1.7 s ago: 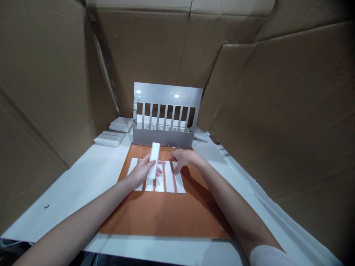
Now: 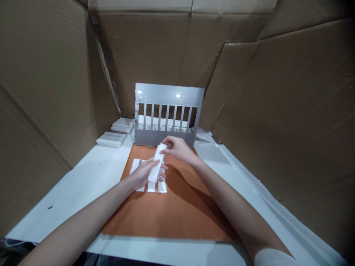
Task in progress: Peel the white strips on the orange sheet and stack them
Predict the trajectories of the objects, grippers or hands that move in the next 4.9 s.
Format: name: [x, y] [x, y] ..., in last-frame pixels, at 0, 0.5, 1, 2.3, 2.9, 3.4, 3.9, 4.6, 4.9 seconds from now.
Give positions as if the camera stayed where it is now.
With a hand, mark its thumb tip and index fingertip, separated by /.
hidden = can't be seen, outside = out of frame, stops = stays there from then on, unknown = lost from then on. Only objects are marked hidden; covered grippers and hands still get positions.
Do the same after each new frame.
stack of white strips: [156, 164] [136, 151] [137, 155] [127, 148] [133, 156] [121, 145] [135, 160] [149, 164] [148, 165]
white strip: [162, 181] [148, 167] [136, 153] hidden hidden hidden hidden hidden hidden
white strip: [141, 187] [141, 187] [141, 187] [141, 175] [132, 155] hidden hidden hidden hidden
white strip: [134, 168] [134, 168] [134, 168] [134, 168] [134, 168] [133, 164] [132, 159] hidden hidden
left hand: [160, 160]/[163, 162] [140, 153]/[141, 149] [141, 154]/[142, 151] [130, 148]/[133, 146] [135, 152]/[141, 151] [124, 147]/[127, 143] [135, 166]/[142, 155] [141, 170]/[145, 164] [144, 169]/[146, 158]

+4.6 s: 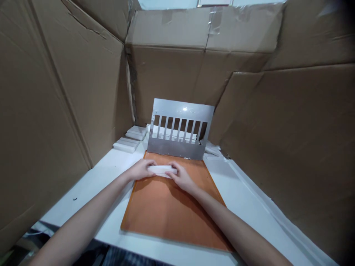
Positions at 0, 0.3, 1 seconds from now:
left hand: [154, 175]/[158, 170] [158, 174]/[159, 165] [144, 152]/[153, 154]

